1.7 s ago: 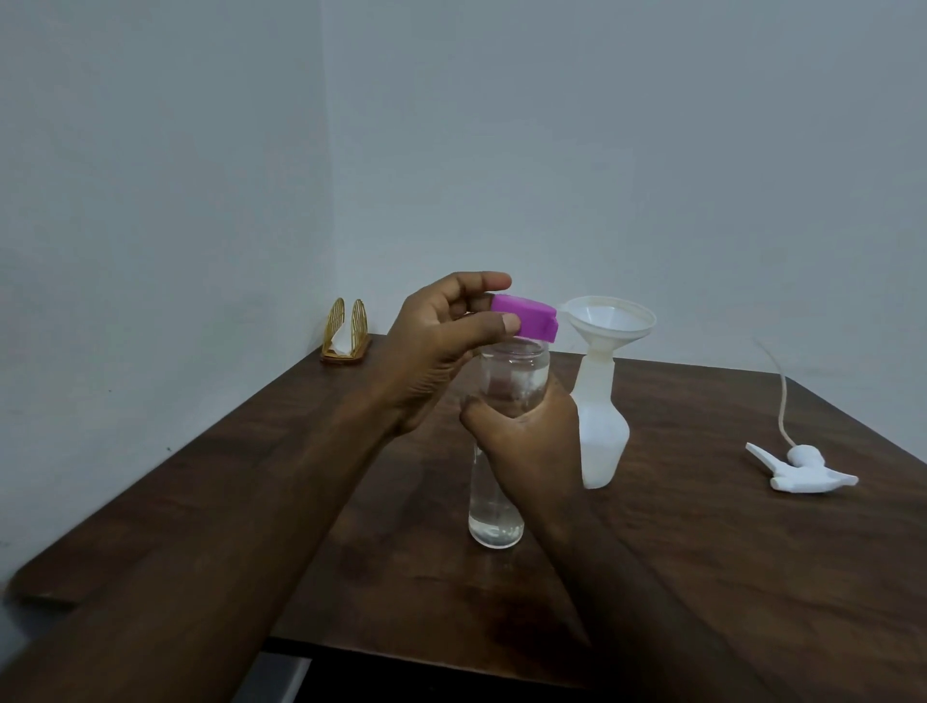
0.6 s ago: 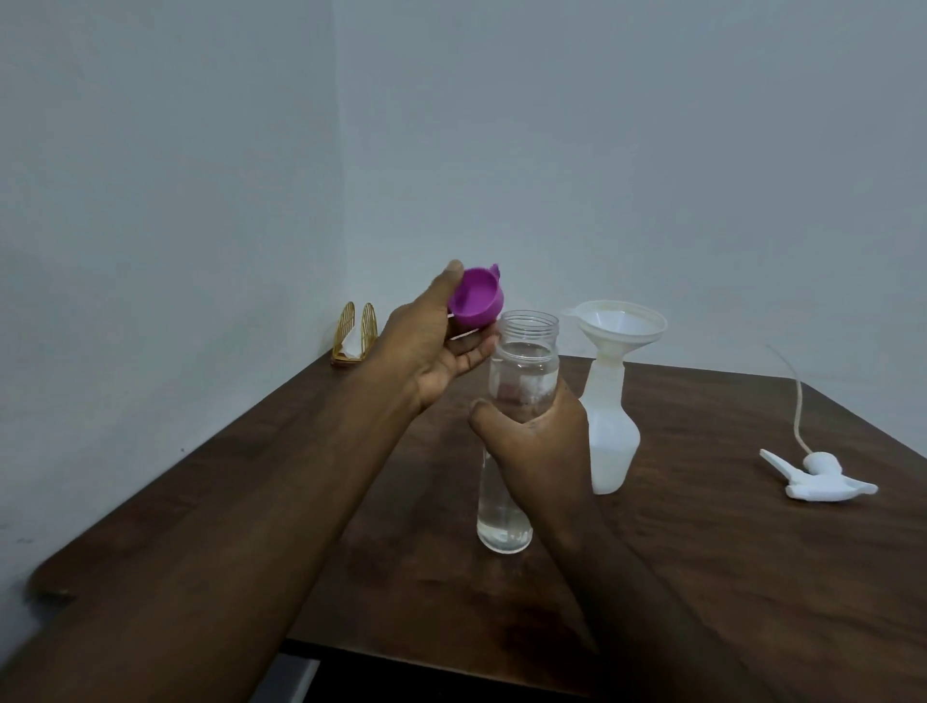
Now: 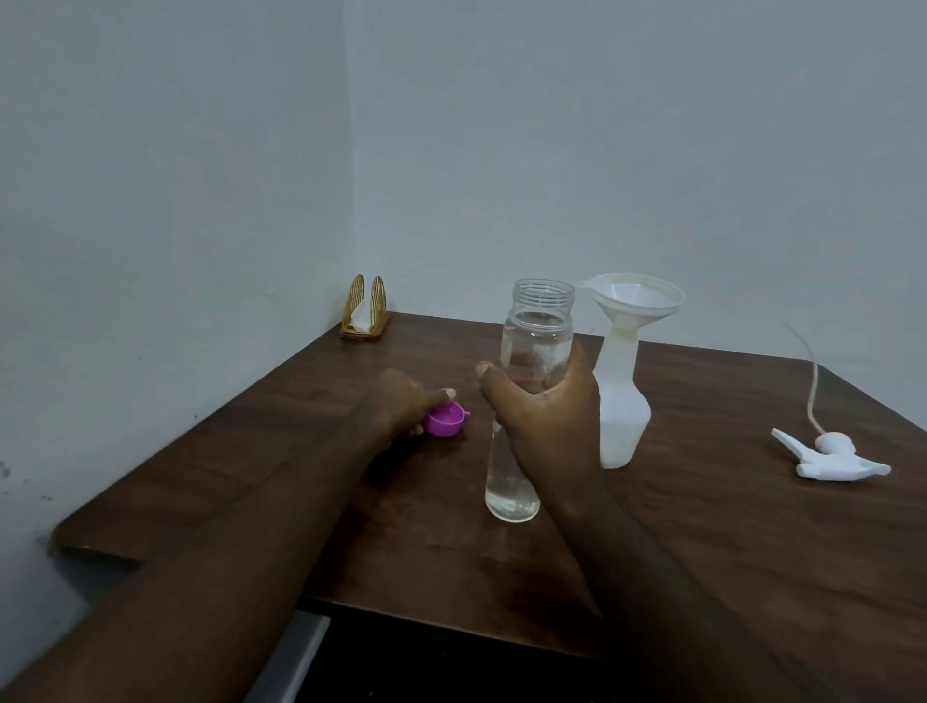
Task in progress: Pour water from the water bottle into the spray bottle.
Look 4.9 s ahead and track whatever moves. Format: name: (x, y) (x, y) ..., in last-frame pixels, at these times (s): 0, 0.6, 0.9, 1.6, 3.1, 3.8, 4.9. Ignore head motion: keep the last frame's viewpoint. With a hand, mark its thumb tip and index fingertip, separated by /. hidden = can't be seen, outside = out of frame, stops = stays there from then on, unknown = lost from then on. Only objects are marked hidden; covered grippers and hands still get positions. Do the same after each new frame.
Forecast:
purple bottle cap: (446, 419) (430, 404) stops
clear water bottle: (527, 401) (536, 405) (611, 411) (697, 403) (756, 378) (786, 361) (793, 334)
left hand: (450, 392)/(432, 415) (470, 329)/(459, 364) (537, 262)/(543, 317) (580, 258)/(578, 308) (594, 277)/(582, 295) stops
right hand: (484, 361)/(519, 338) (506, 374)/(539, 344) (576, 383)/(611, 352) (674, 367)/(698, 357) (712, 358)/(729, 338) (725, 359)/(744, 330) (732, 347)/(738, 310)

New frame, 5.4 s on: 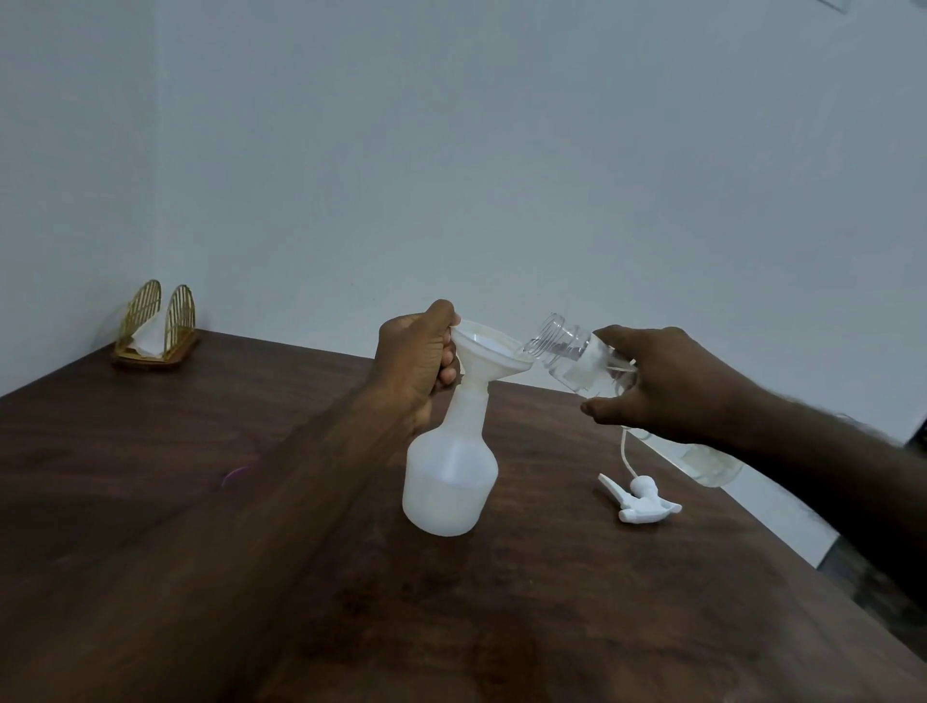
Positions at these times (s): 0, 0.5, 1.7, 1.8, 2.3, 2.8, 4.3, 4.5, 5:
clear water bottle: (634, 397) (636, 392) (635, 387) (636, 387) (637, 384) (638, 380) (640, 372) stops
right hand: (582, 403)/(593, 362) (584, 401)/(587, 354) (585, 397)/(589, 340) (584, 396)/(587, 338) (586, 392)/(587, 334) (584, 389)/(583, 319) stops

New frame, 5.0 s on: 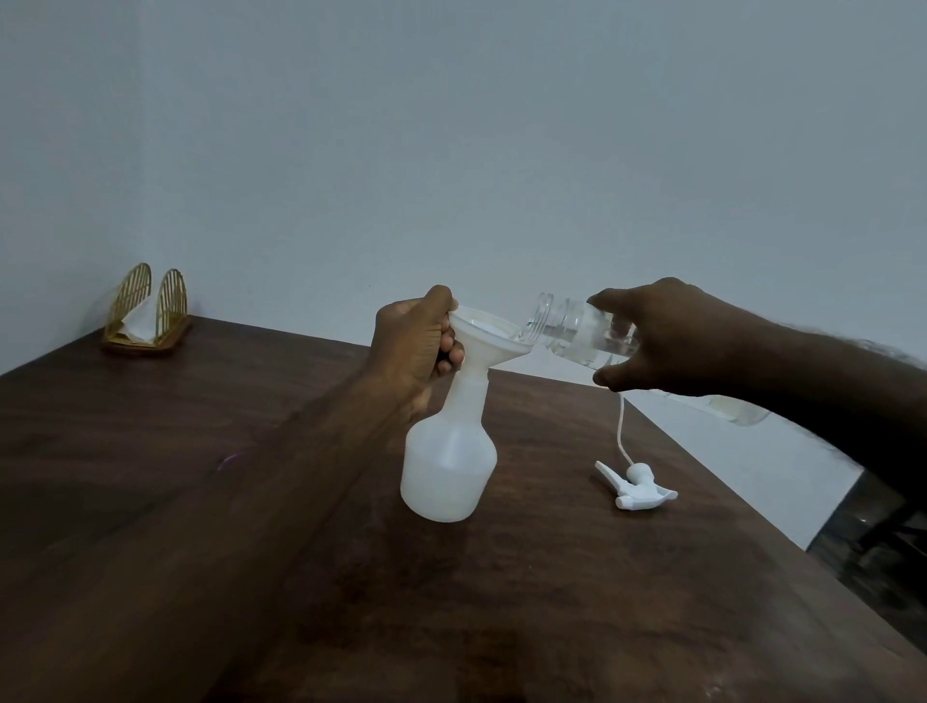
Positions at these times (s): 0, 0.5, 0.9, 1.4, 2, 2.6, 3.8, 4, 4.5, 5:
clear water bottle: (642, 357) (642, 355) (642, 354) (641, 352) (641, 346) (642, 343) (642, 329) (641, 328) (641, 322) (642, 297)
right hand: (588, 369)/(581, 303) (590, 368)/(580, 299) (590, 369)/(580, 298) (590, 367)/(580, 298) (593, 362)/(579, 291) (592, 358)/(576, 287) (596, 349)/(573, 281) (594, 349)/(572, 280) (597, 344)/(570, 276) (593, 344)/(560, 271)

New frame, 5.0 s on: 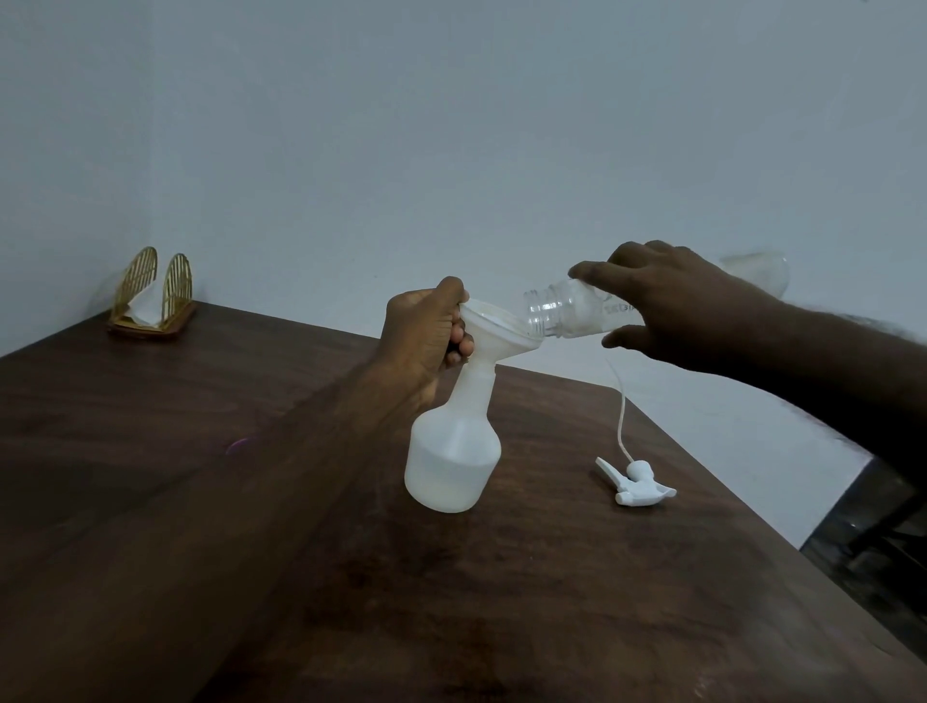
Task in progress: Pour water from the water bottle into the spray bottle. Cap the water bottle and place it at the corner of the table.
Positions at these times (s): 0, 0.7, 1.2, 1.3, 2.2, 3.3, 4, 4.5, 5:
purple bottle cap: (236, 445) (236, 445) (236, 445) (236, 445) (236, 445) (236, 445) (236, 445) (258, 466) (262, 374)
clear water bottle: (652, 294) (636, 261) (627, 234) (621, 238) (612, 254) (610, 283) (577, 392) (397, 446) (366, 439)
left hand: (464, 298)/(453, 316) (465, 298)/(455, 317) (463, 298)/(450, 317) (463, 299)/(450, 317) (462, 299)/(452, 319) (458, 301)/(448, 321) (404, 285)/(418, 345) (288, 446)/(261, 418) (297, 391)/(268, 350)
right hand: (601, 341)/(571, 266) (617, 307)/(560, 258) (624, 272)/(565, 243) (614, 273)/(560, 240) (608, 282)/(578, 238) (606, 302)/(603, 249) (552, 380)/(591, 356) (364, 451)/(412, 394) (380, 396)/(440, 347)

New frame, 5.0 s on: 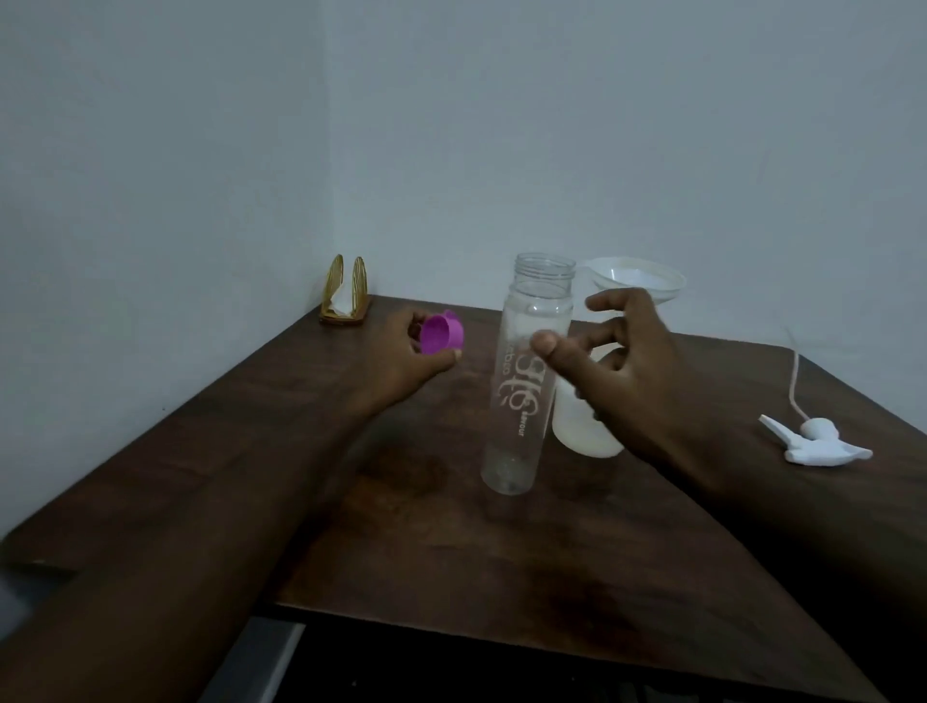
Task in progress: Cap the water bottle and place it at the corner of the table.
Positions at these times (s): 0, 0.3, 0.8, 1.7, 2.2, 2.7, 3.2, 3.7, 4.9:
purple bottle cap: (440, 335) (497, 197) (561, 182) (556, 262) (553, 267) (554, 274) (532, 264) (525, 262) (421, 220)
clear water bottle: (526, 375) (526, 375) (526, 375) (534, 380) (533, 385) (536, 387) (532, 386) (528, 384) (418, 290)
left hand: (463, 351)/(437, 321) (522, 219)/(476, 177) (587, 230)/(501, 154) (585, 340)/(573, 310) (581, 345)/(569, 321) (583, 345)/(567, 318) (583, 344)/(566, 316) (583, 337)/(550, 283) (409, 353)/(385, 327)
right hand: (540, 335)/(584, 299) (574, 176)/(592, 182) (563, 179)/(554, 168) (573, 277)/(511, 258) (535, 268)/(610, 285) (555, 185)/(581, 221) (490, 263)/(537, 266) (488, 256)/(534, 261) (389, 328)/(428, 313)

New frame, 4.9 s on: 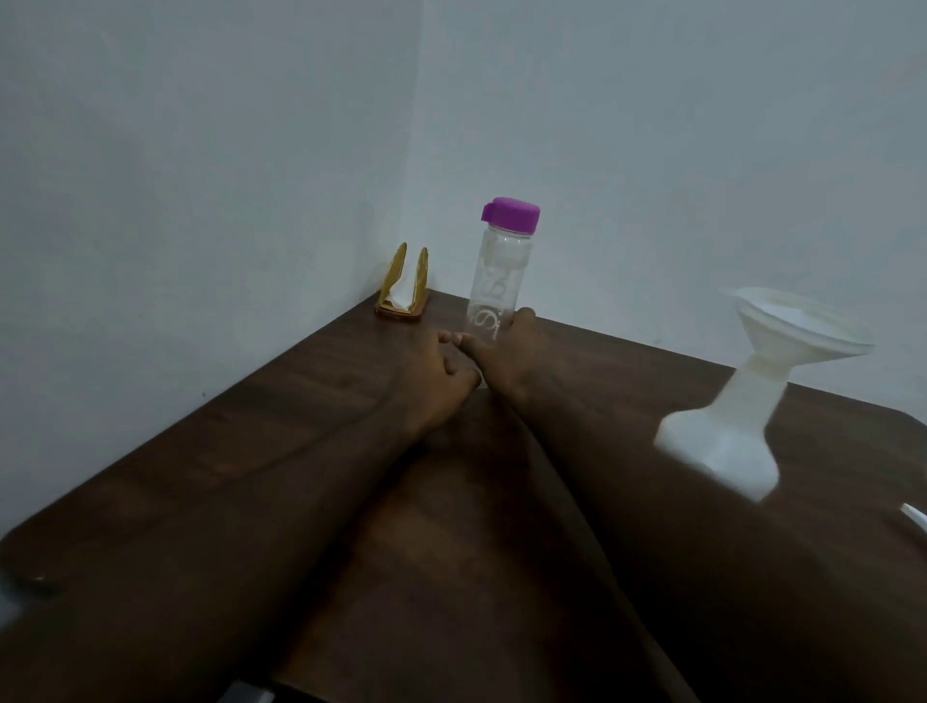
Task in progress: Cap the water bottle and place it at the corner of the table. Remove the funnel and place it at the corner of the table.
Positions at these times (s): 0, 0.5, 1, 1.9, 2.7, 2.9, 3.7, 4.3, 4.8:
purple bottle cap: (511, 215) (514, 197) stops
clear water bottle: (494, 294) (503, 257) stops
white plastic funnel: (795, 328) (795, 328) (795, 328) (795, 328) (766, 322) (779, 322) (800, 312) (826, 313) (799, 328)
left hand: (475, 365)/(449, 331) (471, 338)/(451, 310) (473, 341)/(455, 308) (629, 426)/(608, 375) (775, 407)/(724, 364) (772, 406)/(728, 365) (772, 413)/(731, 371) (765, 412)/(727, 373) (761, 413)/(720, 372)
right hand: (455, 333)/(498, 320) (469, 294)/(510, 287) (464, 310)/(513, 301) (619, 461)/(629, 432) (843, 272)/(820, 271) (863, 273)/(823, 309) (861, 293)/(861, 344) (862, 306)/(846, 340) (851, 325)/(851, 354)

